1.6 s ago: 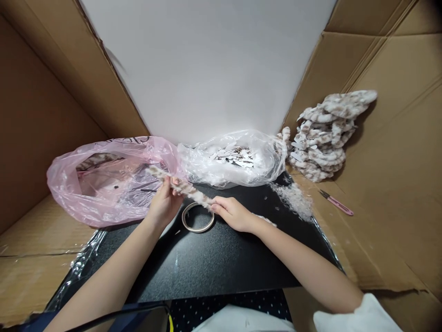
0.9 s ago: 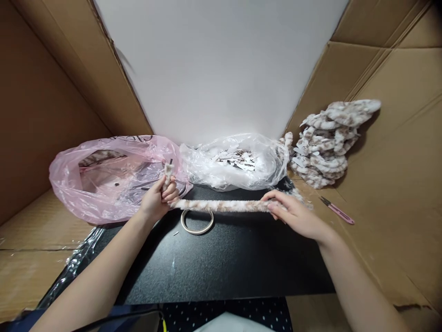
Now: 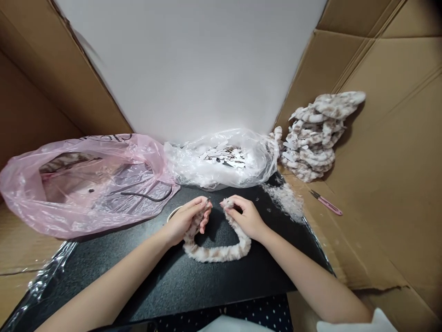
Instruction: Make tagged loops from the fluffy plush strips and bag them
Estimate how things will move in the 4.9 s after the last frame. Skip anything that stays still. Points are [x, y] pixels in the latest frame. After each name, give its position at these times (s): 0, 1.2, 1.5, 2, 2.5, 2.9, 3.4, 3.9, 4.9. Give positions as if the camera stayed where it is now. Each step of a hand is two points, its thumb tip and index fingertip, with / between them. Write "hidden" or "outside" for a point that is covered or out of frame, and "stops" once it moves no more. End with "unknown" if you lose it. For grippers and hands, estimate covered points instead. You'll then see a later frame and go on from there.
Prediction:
white and brown spotted plush strip: [215, 255] [219, 271] [217, 274] [210, 279] [209, 281] [210, 279] [207, 283] [201, 284] [200, 284]
left hand: [211, 202]/[208, 210] [222, 220]/[220, 216] [222, 223]/[220, 226] [217, 219]/[213, 230] [218, 223]/[216, 233] [218, 216]/[214, 228] [219, 218]/[214, 233] [218, 218]/[214, 233] [218, 216]/[208, 231]
right hand: [224, 208]/[221, 210] [223, 211]/[226, 208] [222, 214]/[227, 210] [225, 218]/[228, 214] [217, 228]/[221, 223] [215, 232]/[213, 213] [231, 203]/[230, 204] [225, 210]/[223, 202] [248, 194]/[245, 193]

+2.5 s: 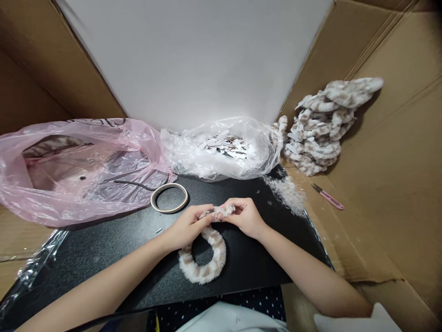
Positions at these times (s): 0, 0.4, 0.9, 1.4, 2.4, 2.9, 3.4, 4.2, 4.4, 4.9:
white and brown spotted plush strip: [207, 273] [208, 270] [205, 275] [199, 276] [197, 275] [199, 274] [198, 276] [199, 277] [201, 280] [205, 276]
left hand: [218, 215]/[214, 225] [218, 208]/[213, 220] [218, 210]/[213, 225] [217, 210]/[213, 225] [217, 208]/[206, 222] [215, 206]/[207, 221] [218, 212]/[209, 226] [219, 212]/[213, 227] [214, 202]/[219, 213] [195, 185]/[214, 194]
right hand: [216, 220]/[220, 215] [214, 224]/[212, 204] [231, 195]/[230, 196] [225, 202]/[223, 193] [250, 186]/[247, 185] [252, 187]/[253, 185] [227, 197]/[225, 196] [237, 195]/[235, 186] [233, 196]/[231, 194] [225, 206]/[220, 195]

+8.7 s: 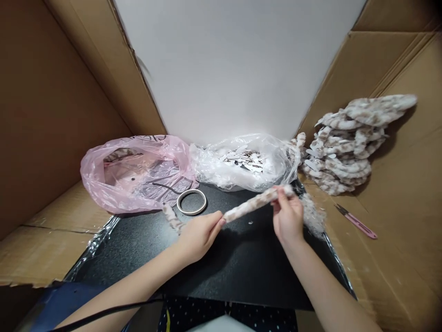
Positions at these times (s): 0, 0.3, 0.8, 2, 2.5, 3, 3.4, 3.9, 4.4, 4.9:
white and brown spotted plush strip: [229, 217] [242, 200] [221, 218] [219, 264] stops
small white hang tag: hidden hidden hidden hidden [240, 195] [236, 202] [232, 211] [225, 213] [230, 220] [229, 218]
left hand: [223, 221]/[215, 233] [191, 212]/[190, 217] [156, 191]/[163, 187] [228, 208]/[225, 220] [226, 205]/[226, 216] [231, 209]/[229, 221] [227, 210]/[226, 219] [227, 209]/[226, 217] [229, 210]/[227, 219] [230, 211]/[229, 220]
right hand: [279, 188]/[275, 190] [330, 177]/[325, 179] [269, 196]/[270, 203] [252, 170]/[251, 167] [243, 187]/[243, 189] [241, 202]/[239, 205] [235, 210]/[230, 211] [232, 214]/[225, 214] [239, 207]/[236, 199] [230, 215]/[232, 212]

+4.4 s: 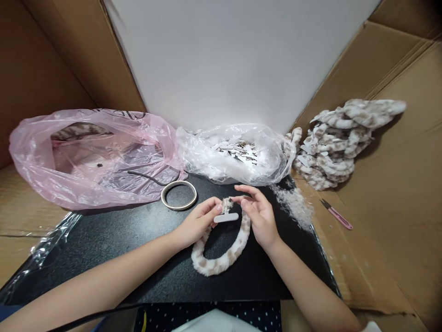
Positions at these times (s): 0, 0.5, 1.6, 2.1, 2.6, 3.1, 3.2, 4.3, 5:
white and brown spotted plush strip: [216, 267] [214, 268] [215, 256] [217, 255] [217, 257] [218, 264] [216, 267] [205, 280] [207, 284]
small white hang tag: [226, 217] [224, 214] [225, 209] [225, 211] [222, 209] [219, 202] [220, 203] hidden hidden
left hand: [226, 206]/[222, 214] [227, 207]/[224, 216] [226, 210]/[224, 220] [227, 212]/[221, 223] [223, 205]/[217, 217] [230, 217]/[227, 209] [233, 218]/[231, 210] [231, 216]/[225, 217] [229, 211]/[224, 218]
right hand: [239, 203]/[234, 194] [226, 211]/[227, 208] [230, 212]/[224, 211] [231, 203]/[232, 202] [252, 190]/[251, 190] [234, 202]/[235, 205] [232, 201]/[232, 204] [227, 206]/[227, 208] [222, 217]/[221, 218]

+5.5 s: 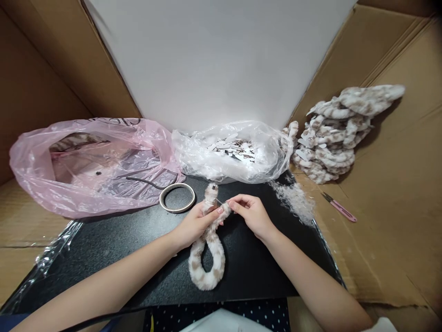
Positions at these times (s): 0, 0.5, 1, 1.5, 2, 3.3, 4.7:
white and brown spotted plush strip: [206, 282] [202, 279] [203, 281] [211, 266] [222, 246] [221, 233] [207, 273]
thin roll of tape: [178, 197] [178, 197] [178, 197] [178, 197] [178, 197] [178, 197] [210, 206]
small white hang tag: [218, 201] [217, 202] [216, 203] hidden hidden hidden [223, 221]
left hand: [227, 209]/[222, 218] [223, 206]/[225, 213] [225, 213]/[234, 214] [220, 201]/[220, 212] [229, 220]/[226, 214] unknown
right hand: [227, 203]/[226, 203] [235, 194]/[233, 192] [230, 200]/[226, 201] [237, 211]/[226, 209] [232, 206]/[229, 209] [222, 210]/[221, 207] [222, 212]/[226, 205]

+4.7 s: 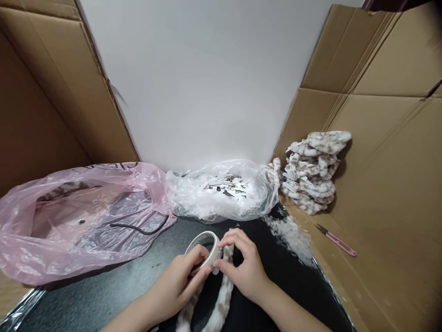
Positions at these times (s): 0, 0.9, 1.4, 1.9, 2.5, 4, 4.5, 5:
white and brown spotted plush strip: [213, 325] [213, 325] [213, 325] [213, 325] [213, 325] [213, 325] [213, 325] outside
thin roll of tape: [202, 253] [202, 249] [205, 250] [205, 253] [201, 236] [154, 226] [166, 239] [166, 239]
left hand: [211, 267]/[208, 274] [208, 272]/[206, 279] [208, 273]/[208, 278] [207, 278]/[206, 281] [198, 252]/[195, 256] [173, 226]/[156, 250] [201, 265]/[194, 252] [219, 257]/[217, 262]
right hand: [215, 259]/[219, 250] [216, 261]/[224, 251] [220, 257]/[227, 250] [223, 254]/[228, 252] [229, 279]/[238, 263] [224, 267]/[223, 277] [238, 243]/[244, 208] [225, 254]/[245, 209]

